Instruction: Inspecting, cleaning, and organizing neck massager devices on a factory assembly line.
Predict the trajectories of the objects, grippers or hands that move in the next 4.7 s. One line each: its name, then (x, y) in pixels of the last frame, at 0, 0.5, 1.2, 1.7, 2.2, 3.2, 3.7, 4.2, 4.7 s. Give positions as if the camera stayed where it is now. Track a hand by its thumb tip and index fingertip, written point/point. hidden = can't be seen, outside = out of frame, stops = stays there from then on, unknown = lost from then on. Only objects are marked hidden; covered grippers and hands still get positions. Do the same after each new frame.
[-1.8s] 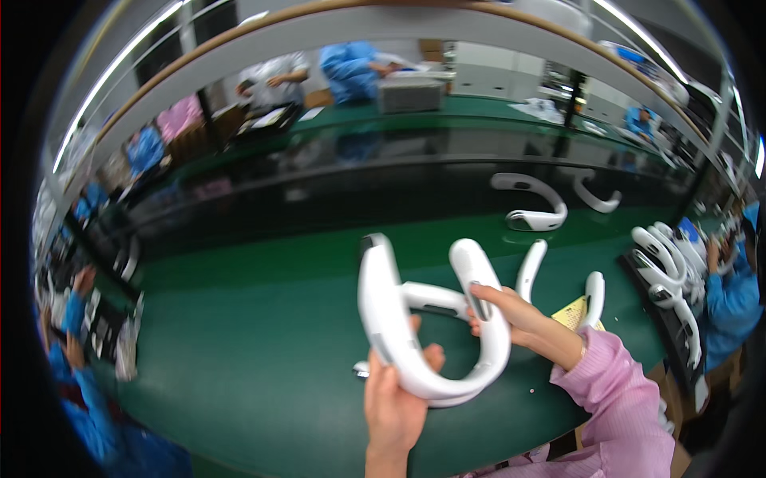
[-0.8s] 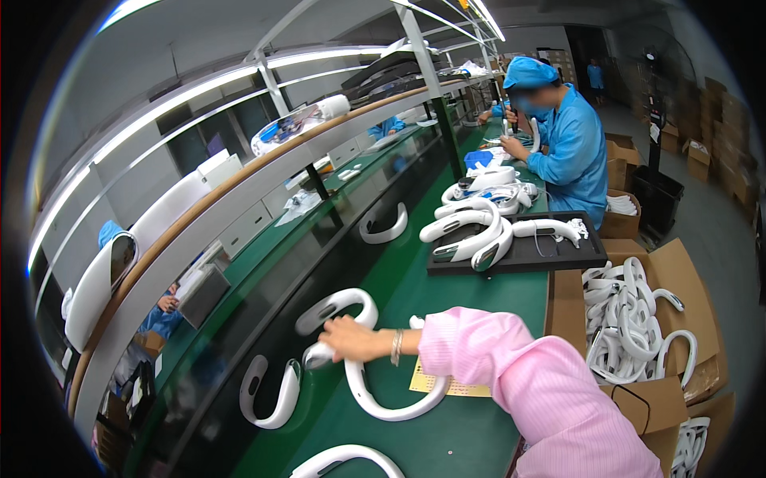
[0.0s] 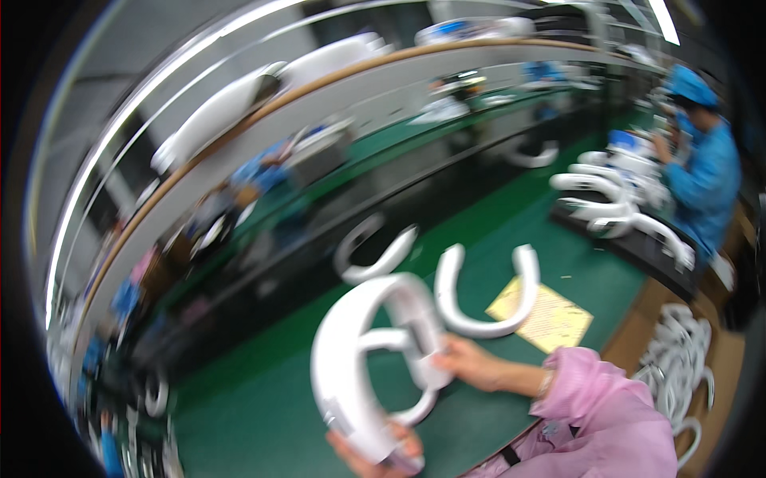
white U-shaped neck massager: (373, 347) (389, 356) (390, 365) (425, 370) (424, 371) (418, 365) (418, 365) (412, 367) (411, 367)
left hand: (319, 437)/(362, 410) (330, 405)/(356, 379) (329, 409)/(351, 385) (386, 400)/(405, 379) (385, 401)/(404, 380) (442, 416)/(428, 381) (439, 421)/(423, 387) (437, 422)/(418, 392) (433, 428)/(420, 393)
right hand: (431, 358)/(420, 349) (453, 354)/(445, 346) (449, 357)/(444, 354) (440, 362)/(436, 366) (441, 362)/(438, 364) (455, 431)/(448, 392) (449, 435)/(449, 399) (444, 438)/(442, 402) (444, 440)/(444, 405)

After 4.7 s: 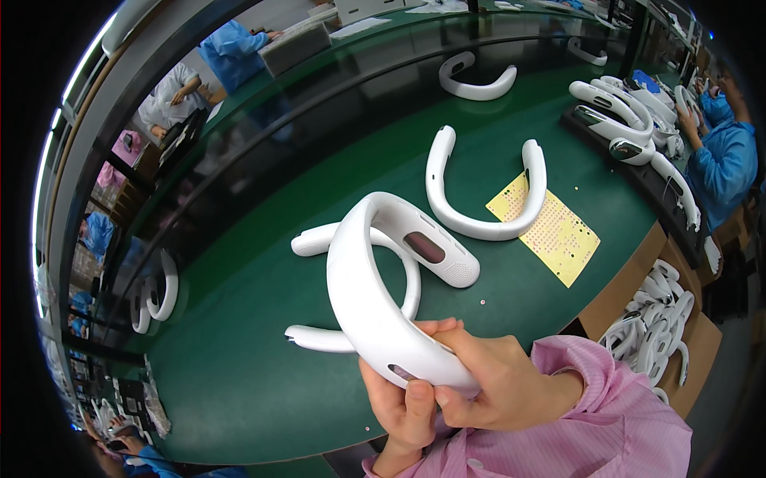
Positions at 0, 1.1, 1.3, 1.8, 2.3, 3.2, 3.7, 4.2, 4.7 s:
white U-shaped neck massager: (387, 284) (548, 244) (574, 273) (516, 302) (516, 303) (514, 305) (518, 304) (439, 294) (411, 296)
left hand: (419, 384)/(398, 322) (535, 370)/(521, 279) (544, 403)/(563, 326) (501, 390)/(508, 361) (504, 391)/(505, 364) (503, 394)/(502, 370) (504, 390)/(506, 364) (340, 395)/(403, 335) (405, 379)/(399, 332)
right hand: (430, 394)/(432, 342) (547, 357)/(557, 256) (569, 369)/(638, 291) (526, 385)/(520, 355) (525, 387)/(523, 364) (523, 388)/(522, 366) (531, 386)/(524, 362) (545, 339)/(556, 294) (462, 394)/(461, 356)

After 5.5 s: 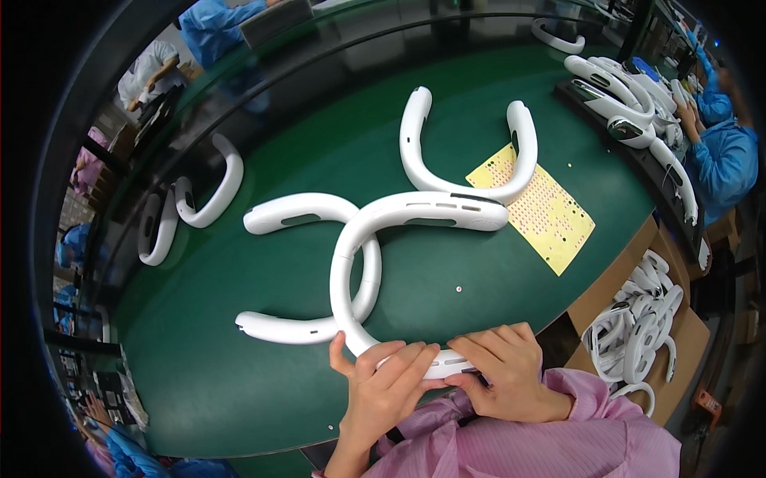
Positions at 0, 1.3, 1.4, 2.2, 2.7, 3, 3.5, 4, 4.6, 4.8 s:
white U-shaped neck massager: (395, 275) hidden hidden (117, 267) (181, 264) (202, 171) (401, 4) stops
white U-shaped neck massager: (209, 183) (209, 183) (209, 183) (209, 183) (209, 183) (209, 183) (312, 106) (287, 235) (261, 323) (265, 325)
left hand: (441, 382)/(431, 350) (214, 368)/(278, 323) (206, 331)/(278, 308) (270, 274)/(272, 254) (257, 271)/(248, 248) (233, 241)/(232, 223) (256, 266)/(256, 246) (353, 332)/(299, 296) (206, 399)/(222, 331) (221, 404)/(230, 306)
right hand: (446, 381)/(457, 346) (521, 269)/(482, 234) (513, 226)/(466, 239) (365, 307)/(334, 235) (398, 318)/(359, 292) (350, 228)/(319, 204) (351, 137)/(336, 113) (388, 272)/(315, 242) (379, 260)/(359, 280) (385, 255)/(365, 289)

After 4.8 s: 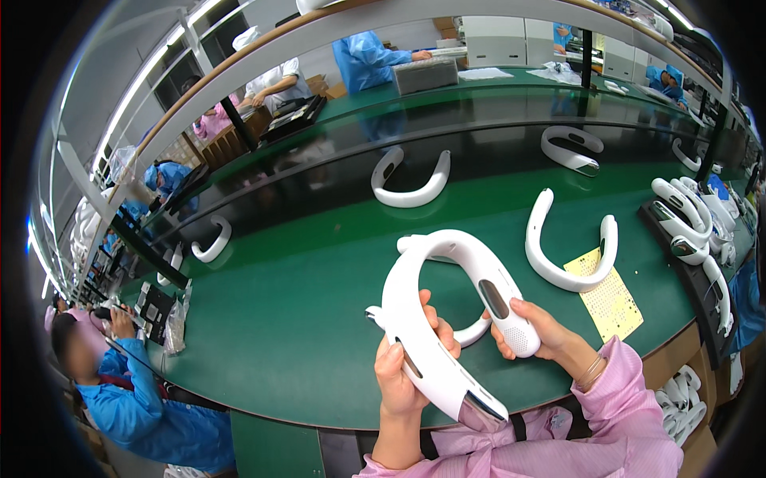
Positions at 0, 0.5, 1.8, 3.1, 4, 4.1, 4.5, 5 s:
white U-shaped neck massager: (443, 308) (487, 290) (566, 246) (527, 280) (460, 142) (471, 155) stops
white U-shaped neck massager: (409, 179) (409, 179) (409, 179) (409, 179) (409, 179) (409, 179) (559, 146) (518, 303)
left hand: (396, 345)/(424, 288) (425, 301)/(452, 261) (452, 334)/(411, 282) (439, 343)/(414, 290) (392, 290)/(401, 271) (390, 297)/(399, 280) (413, 295)/(416, 277) (483, 351)/(460, 300)
right hand: (513, 298)/(486, 319) (517, 292)/(487, 315) (553, 291)/(539, 265) (560, 270)/(555, 240) (468, 187)/(472, 182) (497, 182)/(497, 168) (544, 163)/(546, 157) (596, 250)/(552, 228)

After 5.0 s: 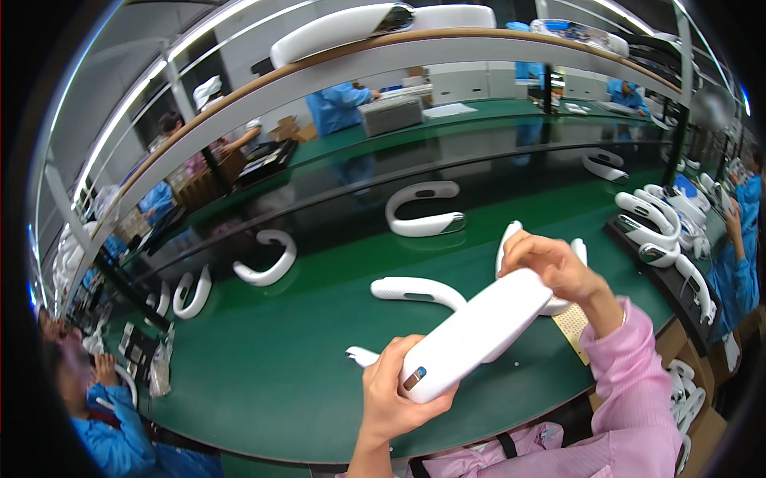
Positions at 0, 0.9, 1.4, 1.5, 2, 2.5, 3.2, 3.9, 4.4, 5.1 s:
white U-shaped neck massager: (476, 335) (401, 332) (417, 314) (434, 312) (459, 330) (457, 330) (458, 332) (452, 331) (438, 342) (445, 348)
left hand: (450, 381)/(421, 337) (360, 355)/(391, 332) (375, 369)/(398, 334) (406, 376)/(416, 347) (456, 407)/(441, 383) (465, 402)/(465, 377) (424, 389)/(406, 353) (433, 356)/(449, 340) (407, 351)/(435, 330) (454, 382)/(471, 344)
right hand: (547, 276)/(504, 261) (479, 324)/(459, 331) (488, 311)/(477, 310) (494, 306)/(493, 297) (472, 407)/(480, 381) (470, 399)/(479, 380) (484, 414)/(486, 375) (516, 340)/(509, 315) (508, 312)/(487, 330) (505, 343)/(501, 304)

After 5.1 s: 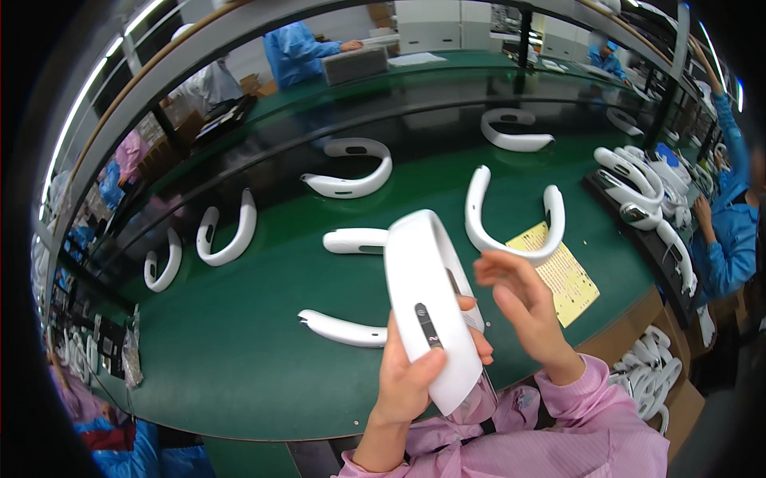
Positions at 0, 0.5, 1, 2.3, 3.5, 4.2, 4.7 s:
white U-shaped neck massager: (431, 305) (451, 301) (445, 300) (431, 297) (193, 365) (184, 370) (157, 381)
left hand: (441, 346)/(456, 298) (463, 382)/(432, 304) (457, 396)/(412, 318) (452, 398)/(402, 326) (155, 387)/(164, 366) (176, 391)/(171, 390) (221, 355)/(211, 341)
right hand: (491, 297)/(486, 253) (470, 391)/(475, 294) (470, 392)/(470, 304) (460, 389)/(458, 303) (468, 185)/(457, 159) (451, 196)/(442, 183) (446, 175)/(447, 145)

